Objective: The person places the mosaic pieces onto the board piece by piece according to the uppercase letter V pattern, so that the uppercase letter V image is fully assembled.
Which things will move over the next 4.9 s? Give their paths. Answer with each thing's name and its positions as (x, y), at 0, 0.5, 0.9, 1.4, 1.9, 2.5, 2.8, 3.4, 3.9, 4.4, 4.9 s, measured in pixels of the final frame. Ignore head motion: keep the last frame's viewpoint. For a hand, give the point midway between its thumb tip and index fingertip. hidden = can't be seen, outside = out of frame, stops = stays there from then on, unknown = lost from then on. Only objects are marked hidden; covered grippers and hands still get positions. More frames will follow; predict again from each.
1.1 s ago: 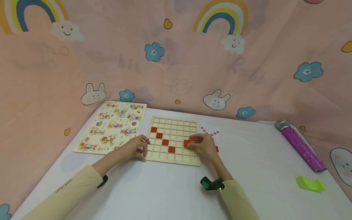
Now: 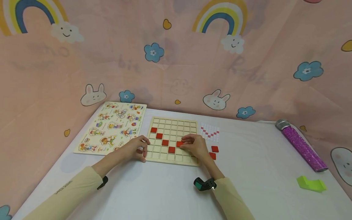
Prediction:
red square mosaic tile: (215, 149) (215, 149) (215, 149) (215, 149) (217, 146) (211, 143) (207, 142) (197, 139) (191, 139) (188, 139) (187, 140)
right hand: (186, 142) (189, 141) (210, 139) (222, 146) (224, 145) (219, 141) (215, 140) (204, 137) (198, 137) stops

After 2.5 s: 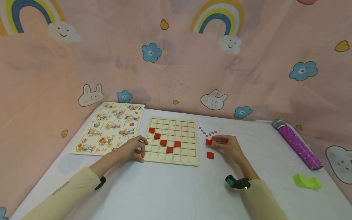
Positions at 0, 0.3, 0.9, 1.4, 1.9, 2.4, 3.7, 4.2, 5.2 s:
red square mosaic tile: (209, 142) (205, 142) (194, 139) (189, 139) (186, 139) stops
red square mosaic tile: (210, 155) (210, 155) (210, 155) (210, 155) (210, 155) (210, 155) (210, 152) (209, 141) (197, 134)
right hand: (217, 140) (212, 139) (202, 137) (196, 137) (193, 137) (194, 136) (216, 150) (216, 140) (203, 132)

